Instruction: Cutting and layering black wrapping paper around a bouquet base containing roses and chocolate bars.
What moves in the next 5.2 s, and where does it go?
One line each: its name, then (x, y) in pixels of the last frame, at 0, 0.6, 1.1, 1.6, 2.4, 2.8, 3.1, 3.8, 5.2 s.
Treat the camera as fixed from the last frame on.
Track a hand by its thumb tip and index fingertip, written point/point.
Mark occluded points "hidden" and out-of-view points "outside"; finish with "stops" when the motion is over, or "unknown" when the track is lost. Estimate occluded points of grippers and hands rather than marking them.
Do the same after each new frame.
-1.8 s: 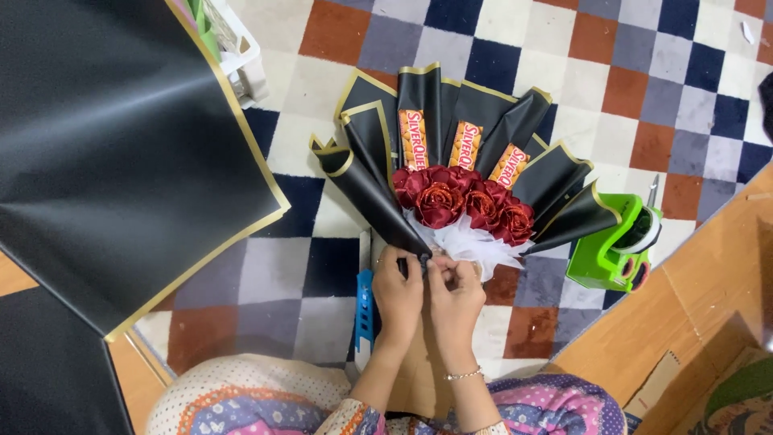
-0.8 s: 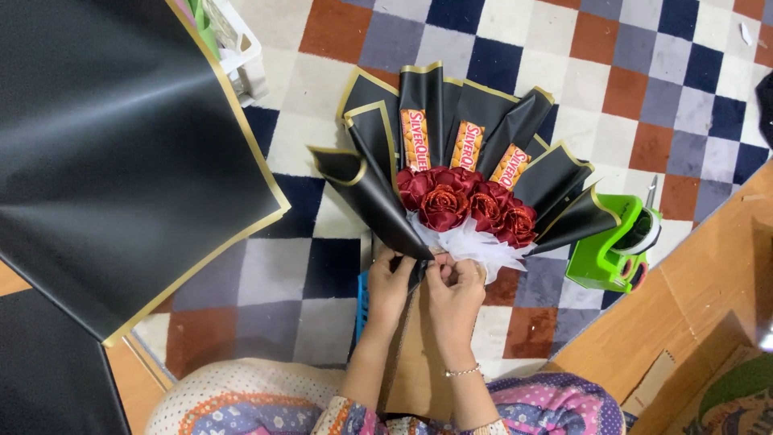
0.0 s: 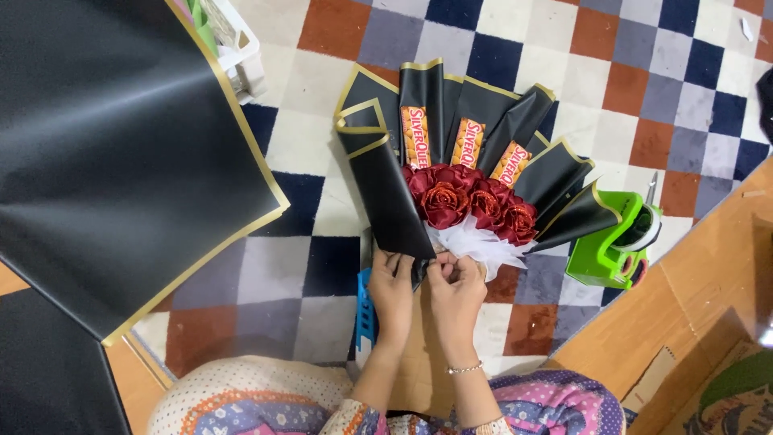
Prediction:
left hand: (408, 252)/(398, 236) (402, 249)/(405, 249) (404, 247)/(409, 247) (426, 258)/(419, 249) (422, 260)/(419, 253) (423, 257)/(420, 256) (422, 260)/(418, 256) stops
right hand: (435, 263)/(437, 263) (434, 263)/(436, 262) (432, 263)/(434, 263) (432, 261)/(434, 260) (371, 157)/(372, 129) (361, 145)/(373, 146) (407, 148)/(413, 150) (433, 264)/(434, 261) (425, 268)/(431, 263)

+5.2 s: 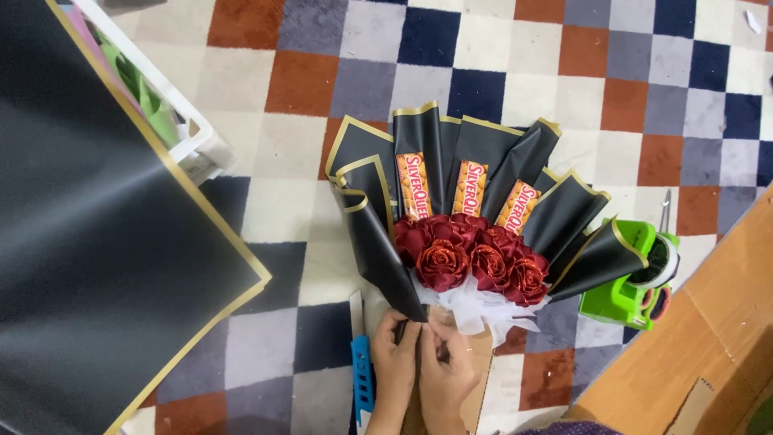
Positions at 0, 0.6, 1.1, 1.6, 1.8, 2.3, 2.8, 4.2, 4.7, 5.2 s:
folded black wrapping paper with gold trim: (379, 256) (376, 295) (427, 390) (425, 403) (420, 407) (429, 406) (421, 385) (407, 401) (412, 426) (411, 413)
left hand: (418, 323)/(418, 320) (412, 400)/(383, 340) outside/(413, 415) outside/(400, 413) outside/(400, 416) outside/(404, 434) outside/(411, 434) (402, 433)/(409, 423) outside/(385, 424) outside/(406, 421)
right hand: (427, 332)/(433, 326) (407, 408)/(414, 389) outside/(500, 424) outside outside outside (434, 424)/(432, 411) outside/(443, 401) outside/(439, 420) outside/(439, 411)

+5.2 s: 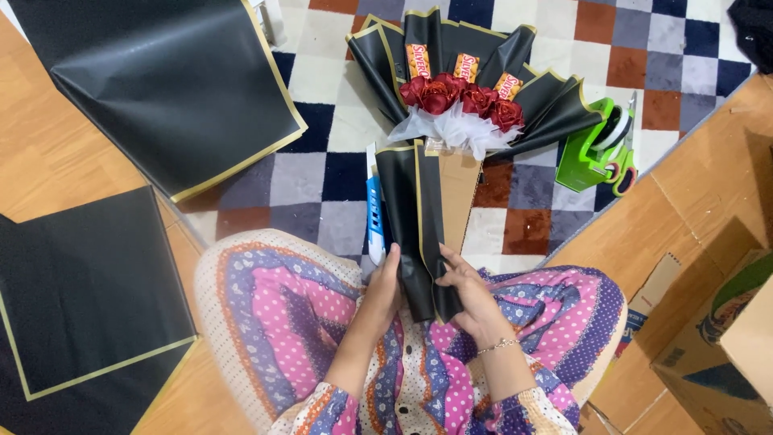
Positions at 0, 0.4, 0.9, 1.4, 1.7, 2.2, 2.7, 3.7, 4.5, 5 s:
folded black wrapping paper with gold trim: (413, 230) (417, 232) (411, 230) (403, 228) (354, 168) (355, 127) (365, 118) (358, 106) (351, 149) (346, 156)
rose and chocolate bouquet on cardboard base: (460, 99) (460, 99) (460, 99) (460, 99) (455, 100) (455, 110) (440, 104) (434, 112) stops
left hand: (403, 233)/(409, 244) (401, 250)/(406, 248) (405, 246)/(402, 245) (400, 254)/(391, 247) (361, 195)/(340, 193) (359, 147)/(344, 152) (387, 154)/(382, 158) (400, 136)/(391, 147) (413, 155)/(405, 157) (403, 151)/(401, 156)
right hand: (441, 288)/(438, 245) (439, 278)/(442, 240) (443, 292)/(434, 234) (442, 262)/(450, 237) (455, 192)/(480, 191) (462, 171)/(468, 185) (448, 162)/(470, 179) (442, 165)/(460, 180) stops

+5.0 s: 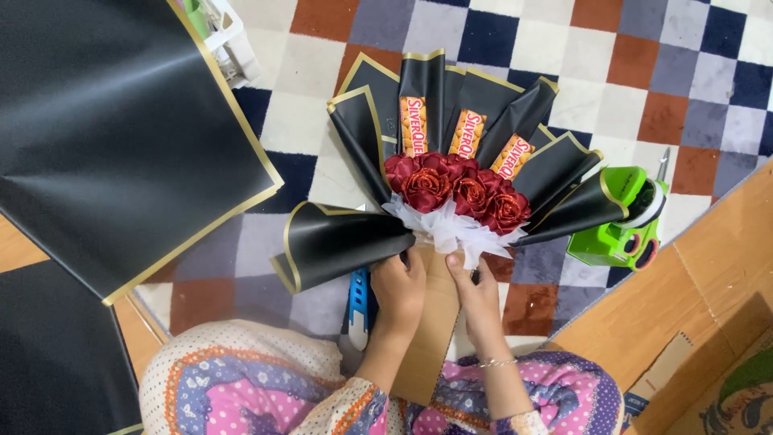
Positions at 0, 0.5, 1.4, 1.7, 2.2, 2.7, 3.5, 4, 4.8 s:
folded black wrapping paper with gold trim: (341, 244) (344, 229) (377, 177) (367, 177) (370, 174) (378, 178) (373, 175) (374, 178) (381, 180)
left hand: (411, 243)/(408, 243) (363, 269)/(373, 229) (415, 238)/(409, 240) (414, 239)/(407, 235) (406, 238)/(409, 242) (413, 235)/(410, 236) (414, 235)/(411, 231) (412, 236)/(409, 234) (407, 240)/(404, 232)
right hand: (452, 259)/(473, 255) (382, 266)/(391, 241) (352, 135)/(371, 143) (355, 143)/(350, 113) (364, 128)/(367, 135) (379, 103)/(376, 93) (354, 127)/(357, 117) (356, 143)/(356, 139) (424, 271)/(411, 250)

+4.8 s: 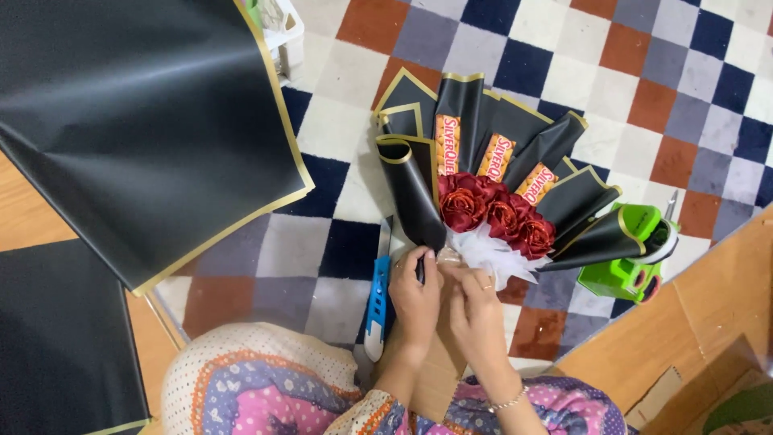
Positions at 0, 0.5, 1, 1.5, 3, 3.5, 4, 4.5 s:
folded black wrapping paper with gold trim: (413, 196) (404, 195) (407, 198) (402, 198) (398, 197) (391, 194) (402, 187) (401, 192)
left hand: (434, 259)/(431, 251) (428, 255)/(426, 251) (431, 252)/(422, 252) (431, 255)/(430, 249) (429, 249)/(432, 251) (433, 249)/(430, 249) (424, 246)/(422, 246) (427, 243)/(426, 243)
right hand: (454, 294)/(443, 271) (453, 282)/(430, 250) (451, 281)/(430, 248) (453, 280)/(431, 248) (456, 284)/(433, 253) (448, 260)/(433, 250) (392, 138)/(401, 143) (373, 155)/(394, 145)

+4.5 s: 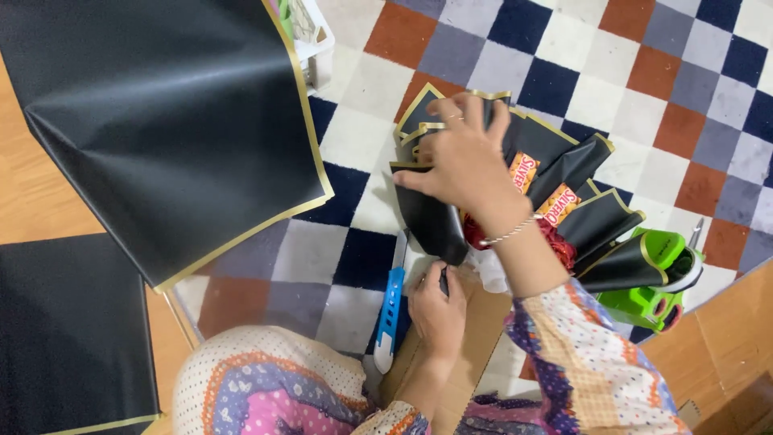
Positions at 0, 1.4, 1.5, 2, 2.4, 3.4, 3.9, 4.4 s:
left hand: (453, 267)/(452, 267) (441, 277)/(442, 273) (440, 276)/(444, 276) (444, 275)/(447, 277) (444, 273)/(446, 278) (445, 281)/(440, 272) (447, 286)/(441, 276) (443, 270)/(438, 266)
right hand: (406, 177)/(427, 168) (666, 314)/(680, 305) (658, 307)/(671, 297) (670, 326)/(683, 326) (609, 352)/(609, 348) (442, 329)/(439, 323) (412, 308)/(412, 308) (438, 324)/(437, 329)

